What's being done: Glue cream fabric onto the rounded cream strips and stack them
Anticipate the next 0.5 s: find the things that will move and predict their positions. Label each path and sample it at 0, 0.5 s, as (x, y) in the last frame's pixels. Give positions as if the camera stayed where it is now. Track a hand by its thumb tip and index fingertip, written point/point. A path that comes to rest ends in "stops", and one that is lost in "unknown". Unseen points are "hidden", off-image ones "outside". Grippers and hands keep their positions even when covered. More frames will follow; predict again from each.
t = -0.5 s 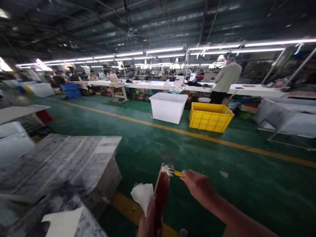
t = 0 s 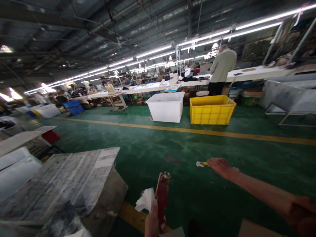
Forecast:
yellow-handled glue brush: (204, 164) (201, 157)
right hand: (207, 163)/(206, 167) (203, 156)/(202, 159)

